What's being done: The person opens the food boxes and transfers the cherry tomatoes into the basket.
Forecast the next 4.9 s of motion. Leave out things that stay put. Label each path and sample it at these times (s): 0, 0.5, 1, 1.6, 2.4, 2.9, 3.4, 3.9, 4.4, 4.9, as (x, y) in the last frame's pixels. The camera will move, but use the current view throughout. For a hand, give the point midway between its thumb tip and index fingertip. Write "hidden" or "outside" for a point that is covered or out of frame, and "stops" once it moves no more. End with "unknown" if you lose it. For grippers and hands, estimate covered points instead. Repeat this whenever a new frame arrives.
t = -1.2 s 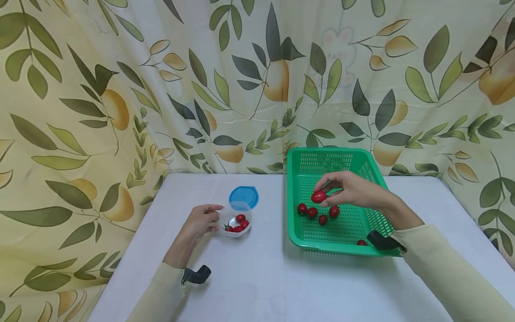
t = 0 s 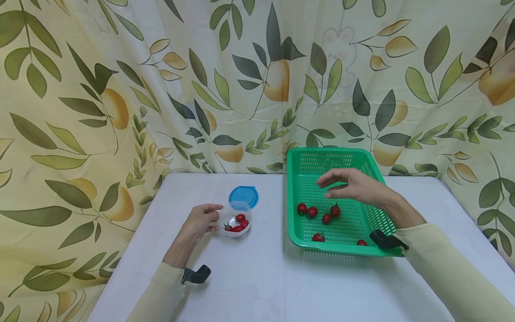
right hand: (330, 190) (318, 191) (298, 190) (270, 194) (249, 204) (245, 216) (242, 224) (243, 228) stops

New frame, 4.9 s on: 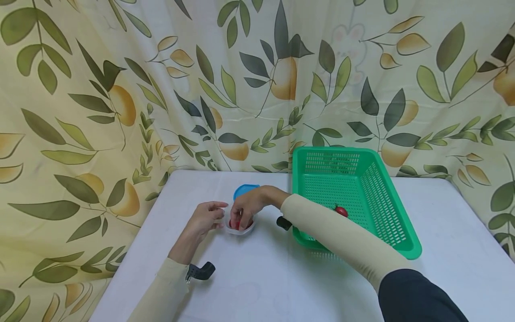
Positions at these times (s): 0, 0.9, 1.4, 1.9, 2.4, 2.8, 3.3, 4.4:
red cherry tomato: (238, 224) (241, 216) (242, 208) (254, 204) (271, 202) (288, 202) (308, 201) (335, 200)
right hand: (246, 229) (247, 221) (249, 211) (260, 206) (278, 204) (295, 202) (315, 203) (343, 200)

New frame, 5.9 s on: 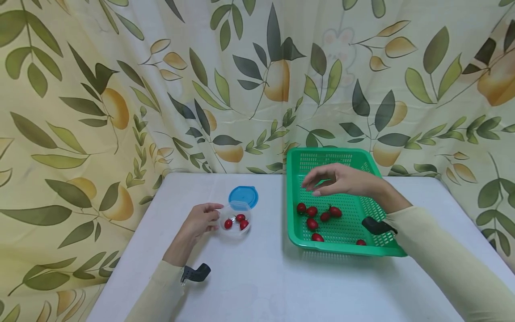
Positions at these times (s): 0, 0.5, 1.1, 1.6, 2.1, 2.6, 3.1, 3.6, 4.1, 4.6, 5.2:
right hand: (319, 189) (294, 192) (269, 197) (254, 200) (244, 208) (240, 215) (239, 227) (244, 228) (244, 229) (243, 228) (244, 223)

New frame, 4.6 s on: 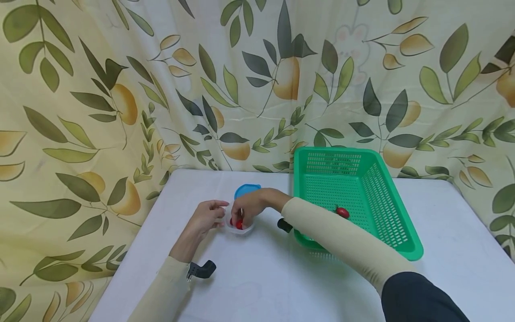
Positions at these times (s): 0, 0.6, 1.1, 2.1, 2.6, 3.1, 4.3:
red cherry tomato: (240, 224) (240, 220) (249, 215) (277, 207) (294, 207) (313, 203) (328, 194)
right hand: (249, 227) (250, 222) (257, 217) (285, 210) (302, 208) (319, 204) (338, 190)

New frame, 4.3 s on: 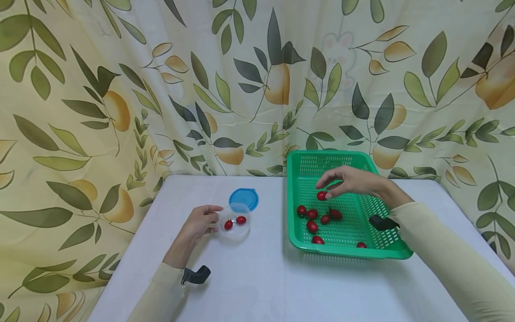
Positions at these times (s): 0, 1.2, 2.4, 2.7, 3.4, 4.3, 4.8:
right hand: (330, 192) (271, 198) (240, 217) (239, 220) (241, 227) (243, 233) (244, 234)

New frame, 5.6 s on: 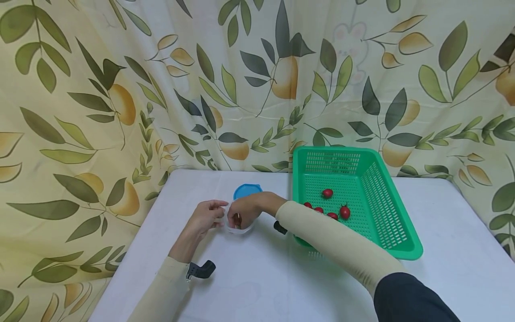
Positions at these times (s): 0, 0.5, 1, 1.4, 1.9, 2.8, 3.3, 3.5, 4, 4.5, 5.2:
red cherry tomato: (237, 221) (238, 222) (241, 219) (258, 215) (278, 209) (307, 196) (321, 194) (326, 191) (335, 203) (335, 203) hidden
right hand: (247, 229) (242, 223) (246, 218) (263, 213) (283, 207) (315, 195) (329, 193) (334, 192) (331, 189) (310, 190) (275, 196)

